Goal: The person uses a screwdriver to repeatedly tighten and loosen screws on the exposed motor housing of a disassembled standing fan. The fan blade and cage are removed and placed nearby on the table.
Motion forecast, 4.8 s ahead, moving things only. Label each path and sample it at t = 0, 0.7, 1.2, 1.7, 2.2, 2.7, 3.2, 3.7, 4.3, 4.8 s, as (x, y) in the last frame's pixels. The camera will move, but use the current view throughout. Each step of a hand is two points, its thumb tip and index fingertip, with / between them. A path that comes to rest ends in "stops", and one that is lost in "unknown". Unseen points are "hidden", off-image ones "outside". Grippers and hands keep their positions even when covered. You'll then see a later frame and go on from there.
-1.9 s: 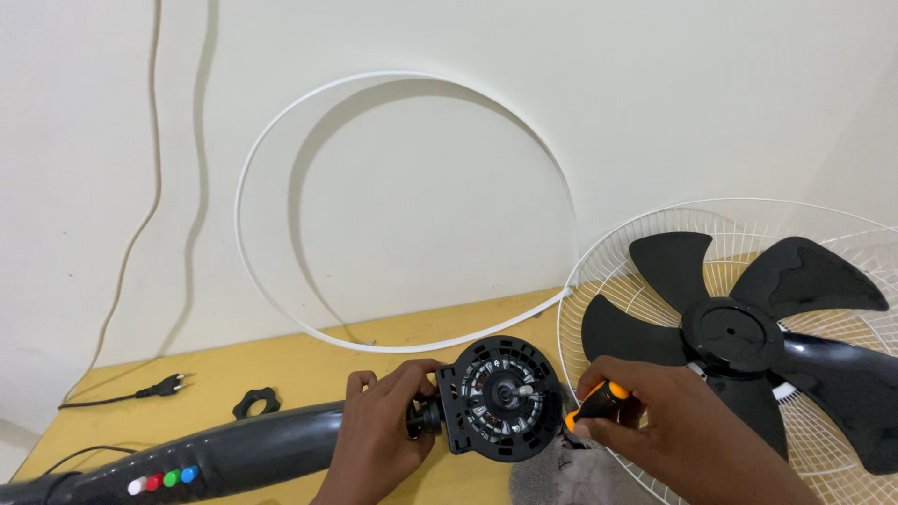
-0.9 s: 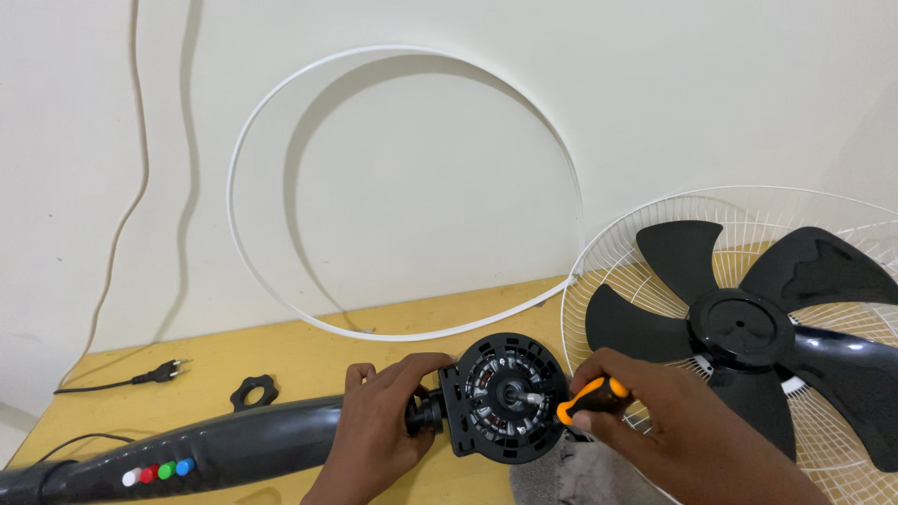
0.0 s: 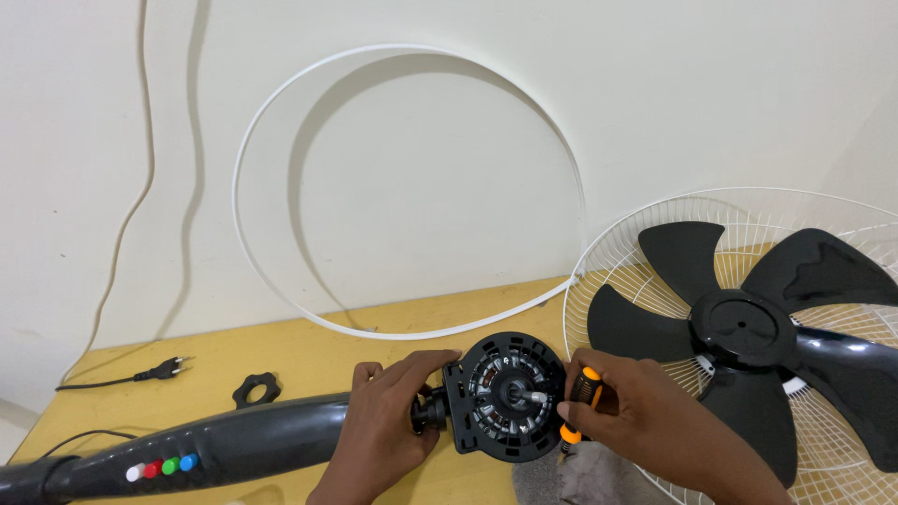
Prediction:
orange and black screwdriver: (581, 403) (603, 396) (581, 406) (562, 404) (562, 406) (560, 404) (566, 408) (552, 404) (555, 405) (562, 395)
left hand: (433, 432)/(453, 360) (432, 427)/(453, 359) (430, 428)/(453, 359) (429, 431)/(452, 347) stops
right hand: (552, 409)/(573, 403) (583, 419)/(588, 394) (560, 430)/(560, 401) (544, 427)/(572, 414) (546, 436)/(546, 387) (559, 426)/(562, 385) (567, 420)/(623, 425) (555, 429)/(544, 380) (554, 435)/(542, 386) (558, 414)/(571, 377)

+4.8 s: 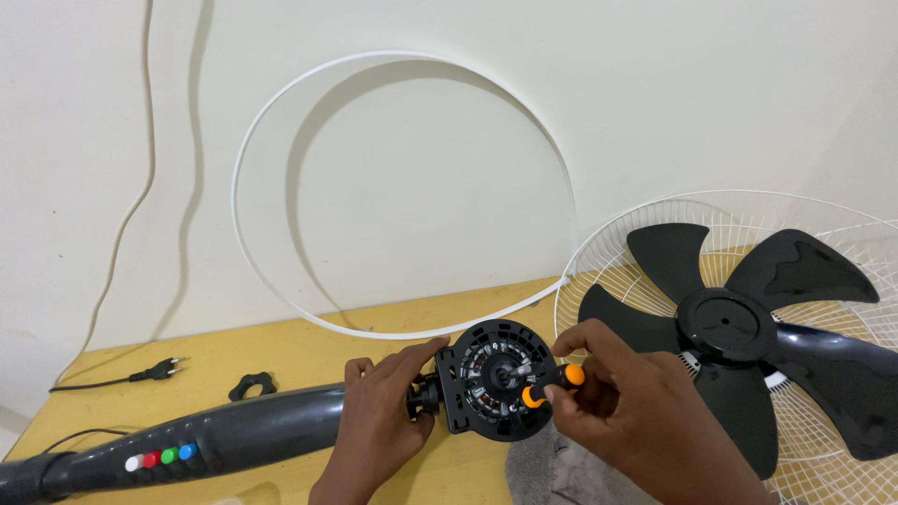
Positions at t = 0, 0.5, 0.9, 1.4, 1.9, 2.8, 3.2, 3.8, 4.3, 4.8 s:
orange and black screwdriver: (553, 384) (551, 394) (553, 385) (569, 365) (564, 397) (570, 369) (595, 357) (594, 362) (591, 364) (583, 361)
small silver screw: hidden hidden hidden hidden hidden (531, 368) (544, 349) (540, 362) (538, 372) (535, 374)
left hand: (424, 417)/(445, 336) (428, 418)/(445, 338) (425, 418)/(445, 336) (424, 415)/(447, 334) (425, 412)/(445, 327) (429, 404)/(442, 329) (433, 416)/(450, 353) stops
right hand: (548, 402)/(561, 367) (542, 408)/(583, 402) (537, 400)/(548, 366) (592, 389)/(598, 353) (534, 416)/(535, 399) (537, 379)/(543, 379) (549, 346)/(556, 351) (544, 360)/(550, 364) (544, 371)/(551, 372) (542, 374)/(548, 375)

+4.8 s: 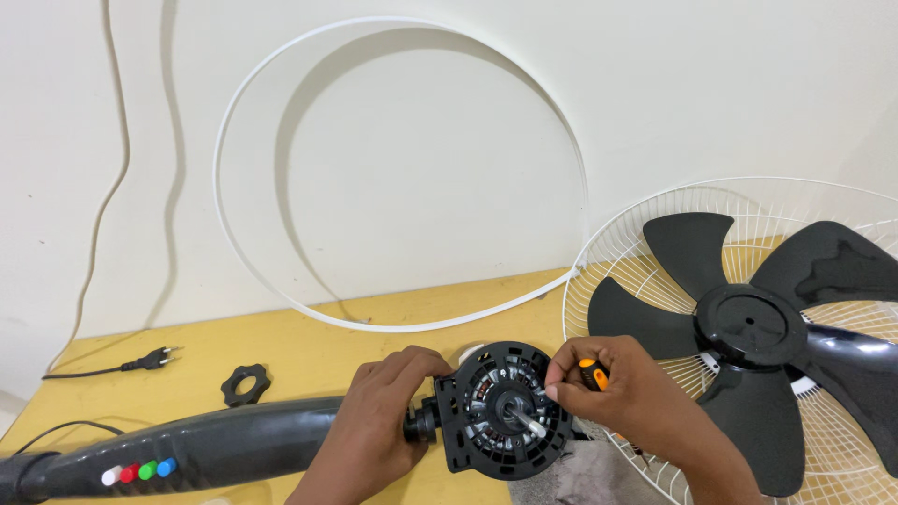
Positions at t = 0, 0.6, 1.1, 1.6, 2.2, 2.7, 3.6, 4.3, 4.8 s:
orange and black screwdriver: (596, 380) (598, 375) (597, 376) (597, 387) (574, 383) (612, 373) (565, 366) stops
small silver screw: (542, 393) (532, 374) (535, 378) (544, 401) hidden hidden hidden hidden hidden
right hand: (549, 393)/(556, 394) (545, 377)/(553, 385) (542, 374)/(550, 383) (551, 402)/(563, 410) (536, 399)/(549, 382) (563, 362)/(576, 358) (557, 386)/(543, 354) (551, 389)/(542, 354) (536, 386)/(553, 339)

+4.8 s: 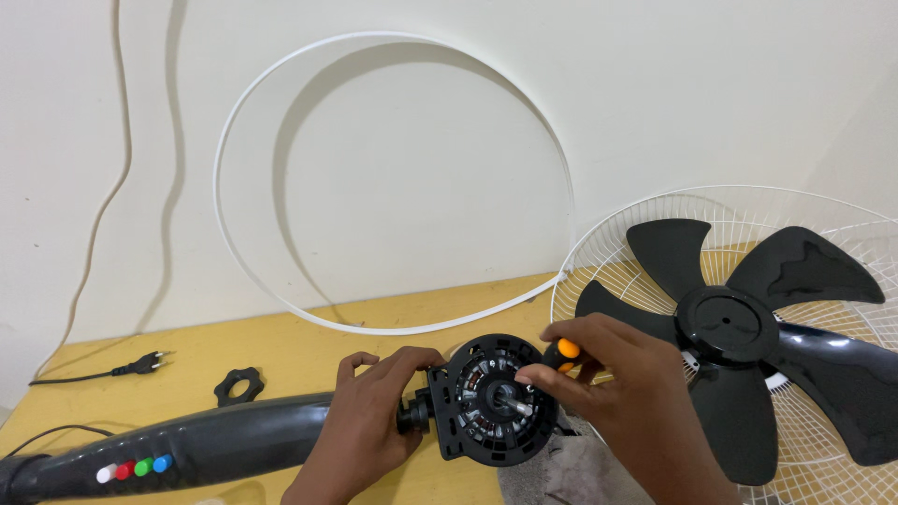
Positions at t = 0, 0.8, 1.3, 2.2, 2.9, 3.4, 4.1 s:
orange and black screwdriver: (554, 359) (545, 354) (547, 350) (545, 347) (549, 357) (537, 349) (461, 358)
black fan body with exposed motor housing: (494, 400) (494, 392) (493, 390) (494, 390) (494, 386) (493, 387) (460, 373)
left hand: (420, 432)/(439, 359) (418, 425)/(437, 352) (417, 424)/(437, 350) (419, 421)/(438, 350) (417, 420)/(439, 345) (418, 418)/(438, 348) (406, 411)/(402, 341)
right hand: (529, 379)/(545, 335) (522, 359)/(533, 301) (526, 357)/(550, 324) (522, 358)/(552, 332) (554, 376)/(532, 316) (521, 360)/(532, 323) (453, 377)/(412, 366)

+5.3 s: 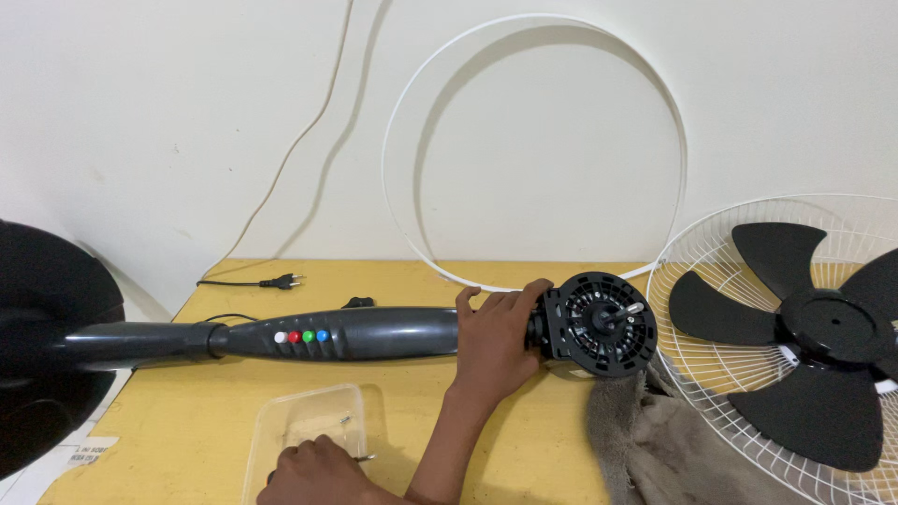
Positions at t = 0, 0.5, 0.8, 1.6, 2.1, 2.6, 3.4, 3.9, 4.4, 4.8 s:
orange and black screwdriver: (351, 460) (321, 426) (303, 405) (303, 399) (303, 395) (268, 454) (667, 303) (668, 309) (695, 307) (684, 324)
small silver screw: hidden hidden hidden hidden (320, 486) (428, 430) (608, 337) (599, 345) hidden hidden
left hand: (530, 346)/(545, 285) (533, 346)/(545, 285) (533, 346)/(546, 285) (535, 348)/(549, 288) (539, 341)/(551, 283) (536, 342)/(548, 286) (523, 344)/(544, 274) (522, 347)/(545, 275) (516, 348)/(537, 279) (521, 350)/(520, 330)
right hand: (291, 492)/(294, 482) (321, 467)/(316, 464) (326, 441)/(316, 439) (296, 501)/(305, 494) (329, 429)/(312, 436) (295, 488)/(310, 481) (611, 338)/(630, 338) (603, 346)/(630, 350) (634, 314)/(649, 343) (630, 341)/(655, 373)

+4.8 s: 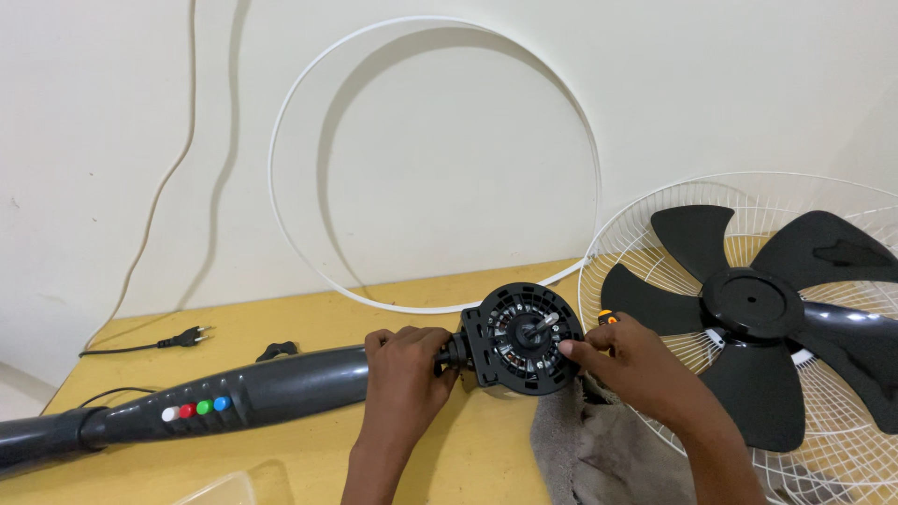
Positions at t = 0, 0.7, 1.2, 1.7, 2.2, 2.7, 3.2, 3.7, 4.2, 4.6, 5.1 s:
orange and black screwdriver: (609, 321) (620, 322) (598, 318) (593, 320) (595, 319) (569, 320) (570, 319) (569, 317) (569, 322) (561, 319) (563, 311)
right hand: (559, 347)/(589, 374) (579, 354)/(584, 353) (578, 332)/(582, 311) (579, 337)/(577, 312) (580, 337)/(579, 311) (547, 336)/(563, 287) (547, 336)/(573, 296) (555, 321)/(573, 283) (555, 337)/(560, 290) (565, 323)/(563, 285) (563, 315)/(573, 277)

